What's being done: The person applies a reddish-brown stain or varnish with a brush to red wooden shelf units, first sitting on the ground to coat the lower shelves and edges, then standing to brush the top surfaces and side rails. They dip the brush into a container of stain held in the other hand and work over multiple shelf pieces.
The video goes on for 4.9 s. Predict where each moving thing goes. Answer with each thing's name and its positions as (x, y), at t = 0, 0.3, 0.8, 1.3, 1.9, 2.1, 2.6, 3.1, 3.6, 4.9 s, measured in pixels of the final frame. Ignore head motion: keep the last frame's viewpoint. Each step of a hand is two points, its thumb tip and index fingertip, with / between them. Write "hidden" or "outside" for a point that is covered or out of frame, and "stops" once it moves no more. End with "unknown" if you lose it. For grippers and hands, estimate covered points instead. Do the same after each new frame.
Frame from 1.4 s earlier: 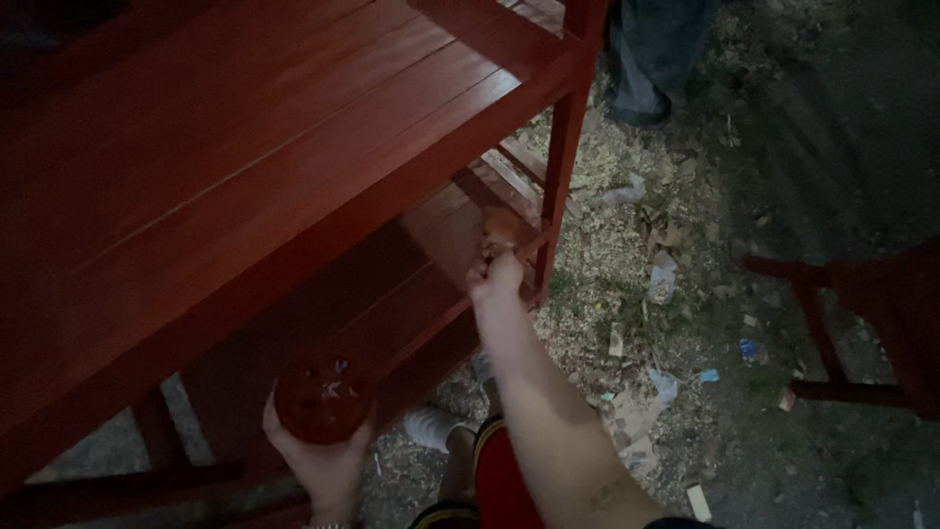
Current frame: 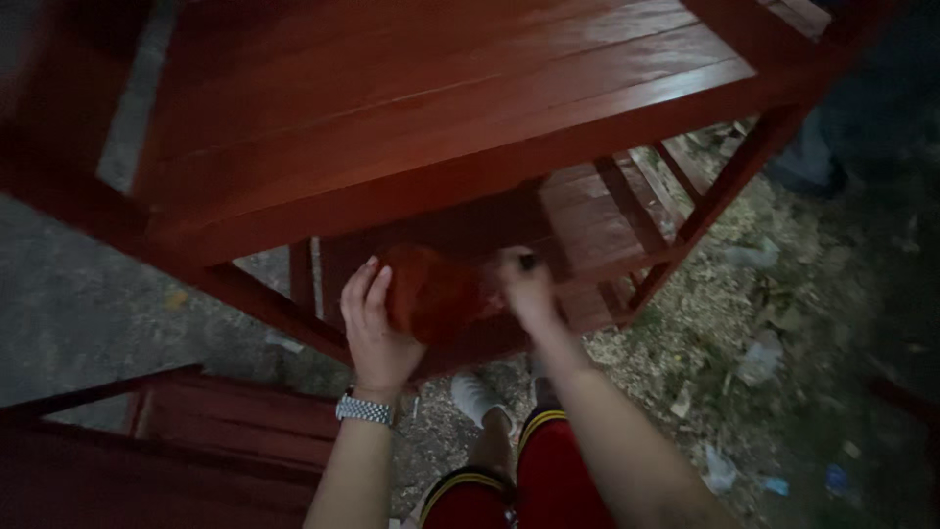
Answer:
clear plastic stain container: (423, 294) (407, 292) (441, 285) (488, 263) (529, 216) (536, 213) (539, 212) (508, 236) (500, 250) (491, 278)
paintbrush with orange and black handle: (499, 282) (526, 296) (535, 291) (551, 278) (576, 247) (575, 250) (565, 253) (581, 254) (575, 250) (615, 256)
left hand: (433, 313)/(388, 267) (413, 325)/(389, 271) (431, 325)/(437, 261) (430, 295)/(491, 241) (460, 245)/(540, 185) (463, 241)/(549, 185) (473, 231)/(558, 167) (434, 266)/(513, 207) (441, 280)/(508, 224) (478, 349)/(470, 224)
right hand: (508, 260)/(503, 258) (569, 281)/(550, 284) (582, 283)/(556, 273) (604, 267)/(575, 257) (638, 241)/(604, 231) (637, 245)/(604, 234) (627, 247)/(594, 237) (639, 250)/(606, 239) (637, 249)/(608, 240) (681, 238)/(647, 233)

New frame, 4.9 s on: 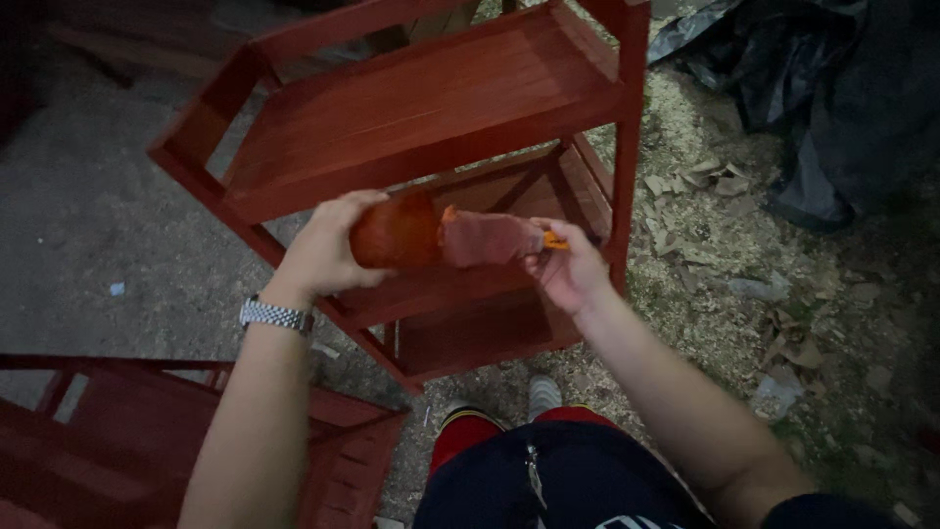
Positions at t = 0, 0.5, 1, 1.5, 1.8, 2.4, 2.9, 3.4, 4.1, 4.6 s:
clear plastic stain container: (397, 232) (399, 276) (404, 305) (418, 331) (426, 337) (380, 332) (373, 351) (363, 361) (357, 373) (360, 366)
paintbrush with orange and black handle: (514, 238) (454, 255) (446, 296) (476, 313) (508, 300) (483, 275) (555, 246) (387, 290) (386, 285) (547, 235)
left hand: (388, 278)/(382, 197) (391, 304)/(413, 253) (396, 307)/(417, 289) (414, 321)/(420, 300) (418, 323)/(419, 313) (392, 342)/(368, 325) (383, 359)/(363, 341) (376, 369)/(350, 354) (371, 382)/(343, 368) (372, 371)/(349, 357)
right hand: (559, 223)/(538, 222) (453, 245)/(441, 253) (468, 269)/(452, 282) (497, 292)/(484, 298) (536, 283)/(534, 287) (468, 277)/(469, 266) (539, 237)/(545, 245) (387, 282)/(393, 284) (383, 284)/(391, 278) (532, 224)/(543, 227)

